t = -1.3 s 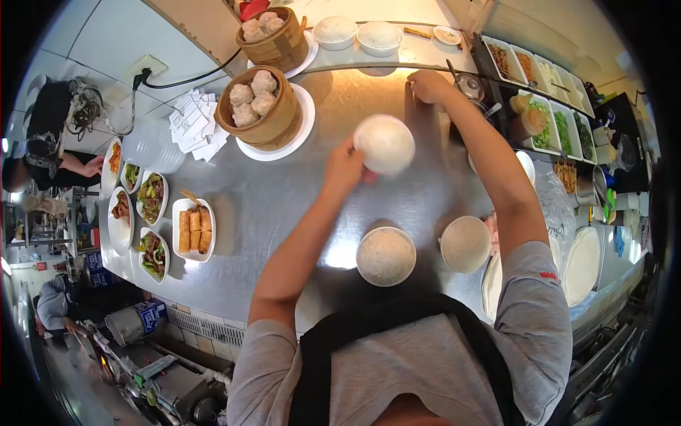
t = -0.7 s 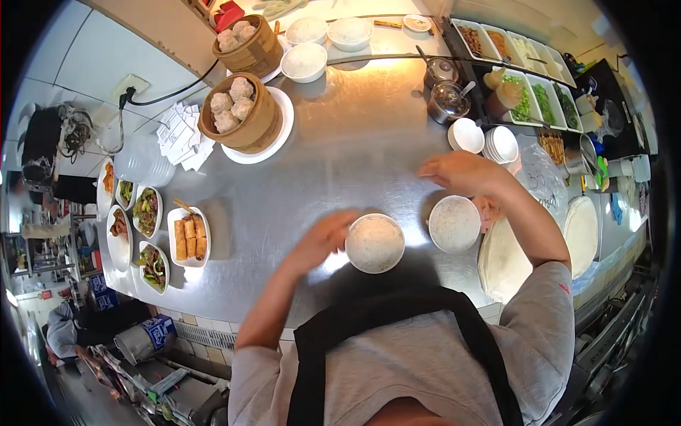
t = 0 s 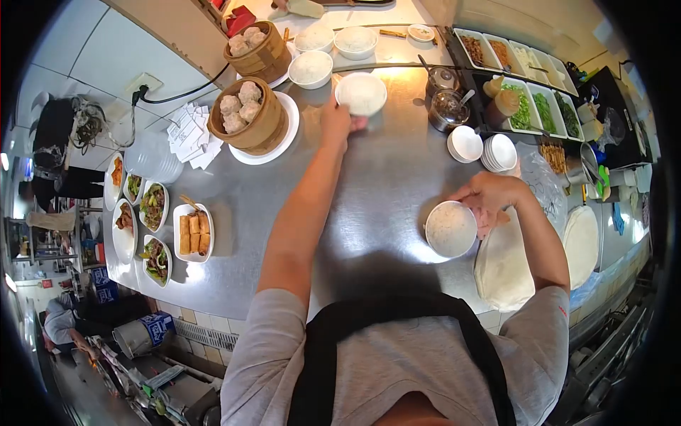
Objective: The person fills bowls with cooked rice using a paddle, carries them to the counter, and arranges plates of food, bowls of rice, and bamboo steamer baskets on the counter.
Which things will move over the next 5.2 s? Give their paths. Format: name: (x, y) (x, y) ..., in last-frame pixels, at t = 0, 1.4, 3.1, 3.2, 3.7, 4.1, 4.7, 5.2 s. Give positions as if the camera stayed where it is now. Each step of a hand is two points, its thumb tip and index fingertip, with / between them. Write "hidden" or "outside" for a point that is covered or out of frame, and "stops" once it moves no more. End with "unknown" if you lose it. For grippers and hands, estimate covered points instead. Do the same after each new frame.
white bowl of rice: (361, 95) (355, 70) stops
white bowl of rice: (451, 228) (320, 104) stops
pink cloth: (486, 217) (486, 217) (486, 217) (486, 217) (485, 201) (516, 199) (520, 192) hidden
wooden clothespin: (393, 33) (385, 25) hidden (521, 119) (572, 198) (559, 174) (564, 201) (554, 235)
clear plastic bag: (543, 186) (543, 186) (543, 186) (543, 186) (543, 186) (543, 186) (544, 184) (557, 181)
left hand: (347, 107)/(348, 93) (316, 175)/(316, 167) unknown
right hand: (469, 209)/(450, 203) (393, 26)/(394, 23) unknown

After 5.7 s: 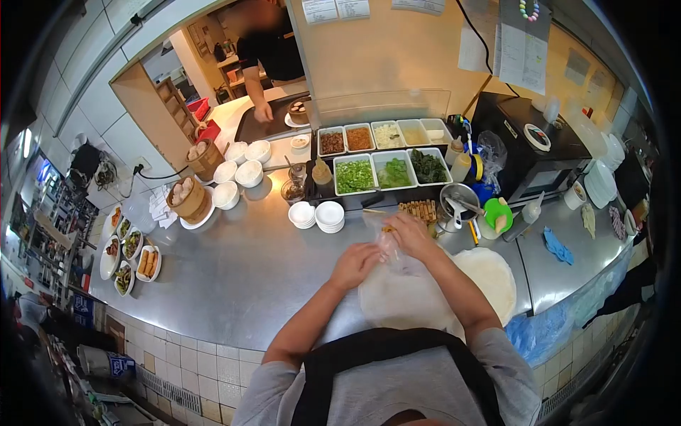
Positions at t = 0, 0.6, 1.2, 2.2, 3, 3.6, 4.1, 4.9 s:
square dish of beef and green peppers: (124, 278) (124, 278) (124, 278) (124, 278) (124, 278) (137, 307) (205, 288) (293, 260)
left hand: (374, 259)/(375, 250) (258, 264)/(245, 253) (259, 263)/(246, 250) (257, 264)/(245, 254) (140, 297)/(135, 302) (132, 323)/(132, 316) (137, 294)/(143, 294) (128, 259)/(131, 256)
right hand: (394, 235)/(387, 226) (367, 48)/(373, 50) (354, 11)/(348, 3) (330, 169)/(326, 166) (203, 312)/(199, 308) (160, 303)/(161, 304) (208, 278)/(209, 280) (303, 282)/(307, 278)

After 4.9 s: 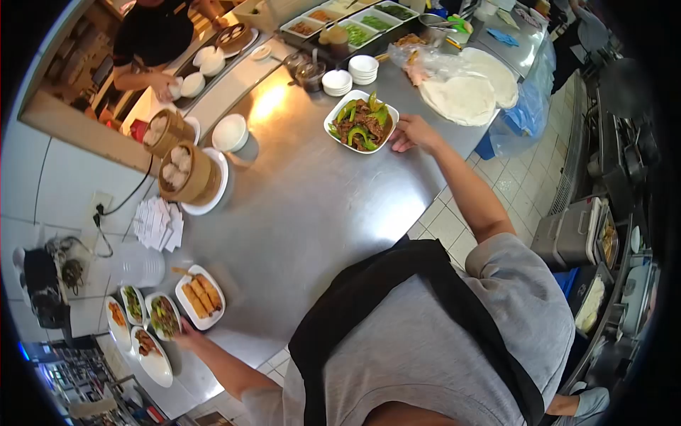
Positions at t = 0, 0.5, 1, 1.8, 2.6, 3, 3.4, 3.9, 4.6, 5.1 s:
square dish of beef and green peppers: (362, 122) (376, 105) (376, 105) (376, 105) (376, 105) (376, 105) (369, 113) (333, 136) (254, 111) (249, 109)
square dish of beef and green peppers: (163, 316) (230, 358) (343, 199) (340, 147) (340, 147) (337, 150) (320, 159) (249, 118) (226, 89) (226, 89)
left hand: (172, 328)/(170, 323) (244, 382)/(241, 376) (344, 239)/(340, 232) (334, 201)/(330, 193) (337, 198)/(330, 194) (343, 177)/(332, 175) (321, 188)/(309, 186) (254, 133)/(245, 135) (183, 350)/(180, 345) (146, 318)/(149, 316)
right hand: (400, 120)/(394, 120) (454, 20)/(453, 13) (459, 13)/(458, 13) (431, 87)/(425, 83) (430, 30)/(431, 30) (413, 111)/(400, 109) (404, 108)/(388, 104) (369, 126)/(353, 118) (278, 102)/(275, 107) (296, 144)/(292, 145)

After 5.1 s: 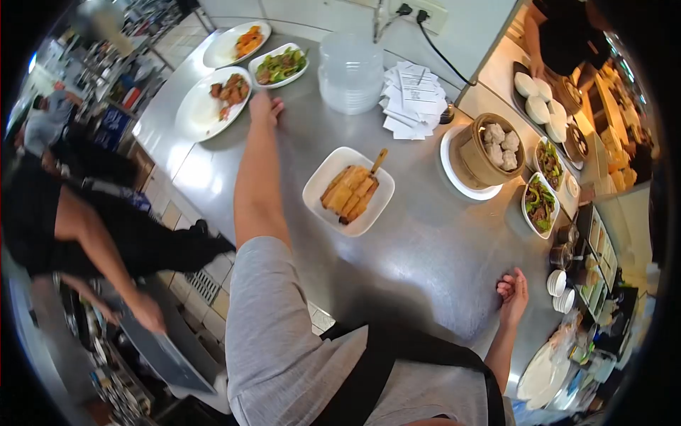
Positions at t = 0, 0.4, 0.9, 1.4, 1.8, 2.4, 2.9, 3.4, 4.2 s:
square dish of beef and green peppers: (279, 66) (280, 75) (332, 190) (503, 336) (519, 337) stops
metal tongs: hidden hidden (592, 347) (573, 351) (552, 353) (527, 355) (591, 345) hidden hidden
left hand: (267, 90)/(270, 93) (264, 79)/(267, 80) (293, 219)/(293, 206) (479, 355)/(478, 344) (496, 354)/(495, 344) (498, 339)/(497, 330) (499, 336)/(499, 326) (500, 334)/(500, 323) (502, 331)/(505, 320)
right hand: (522, 276)/(518, 267) (521, 282)/(516, 277) (591, 354)/(592, 352) (596, 345)/(598, 343) (553, 367)/(556, 357) (529, 365)/(535, 355) (594, 351)/(595, 348) (558, 349)/(558, 346) (542, 322)/(542, 322)

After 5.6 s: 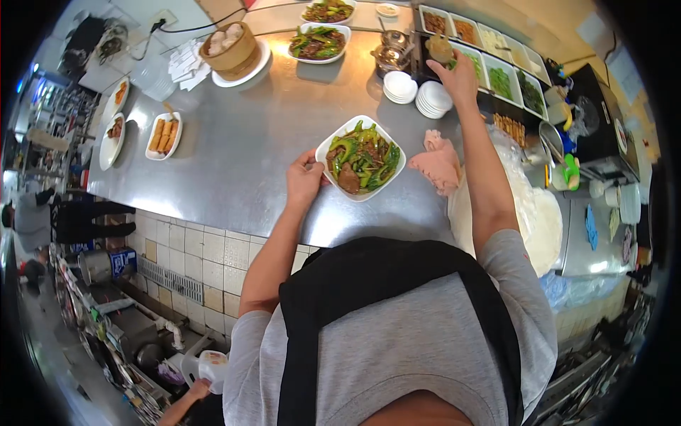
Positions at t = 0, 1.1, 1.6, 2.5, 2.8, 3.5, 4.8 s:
square dish of beef and green peppers: (361, 158) (319, 92) (312, 87) (309, 89) (253, 79) (277, 20) (277, 20)
round plate of rice and fried chicken: (112, 141) (112, 141) (112, 141) (112, 141) (112, 141) (112, 141) (126, 219)
squeeze bottle of brown sauce: (439, 53) (406, 58) (444, 39) (437, 58) stops
left hand: (321, 162)/(323, 151) (296, 114)/(295, 109) (215, 104)/(222, 102) (286, 104)/(289, 95) (236, 99)/(235, 87) (210, 30)/(209, 25) (139, 251)/(138, 244)
right hand: (432, 63)/(457, 53) (392, 69)/(401, 50) (428, 35)/(453, 33) (334, 92)/(338, 101) (325, 75)/(335, 74) (335, 64)/(344, 57) (280, 109)/(280, 108)

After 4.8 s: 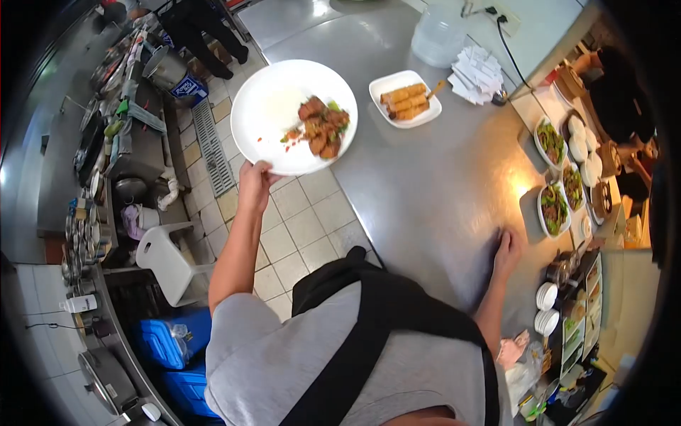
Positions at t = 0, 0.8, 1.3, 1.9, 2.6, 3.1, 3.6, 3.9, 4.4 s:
round plate of rice and fried chicken: (294, 117) (487, 331) (494, 336) (491, 316) (505, 278) stops
round plate of rice and orange stir-fry: outside outside outside outside outside outside outside (317, 27) (323, 169)
pink cloth: (513, 349) (514, 349) (521, 341) (506, 369) stops
left hand: (270, 164)/(271, 151) (455, 317)/(461, 309) (473, 314)/(485, 303) (477, 284)/(486, 273) (350, 27)/(353, 29) outside/(352, 4) (344, 6)/(347, 6) (295, 51)/(301, 49) (284, 212)/(288, 193)
right hand: (506, 232)/(505, 227) (510, 367)/(513, 364) (524, 347)/(526, 346) (519, 373)/(522, 369) (464, 232)/(467, 229) (403, 204)/(420, 182) (404, 201)/(421, 180) (416, 206)/(427, 190) (521, 321)/(523, 314)

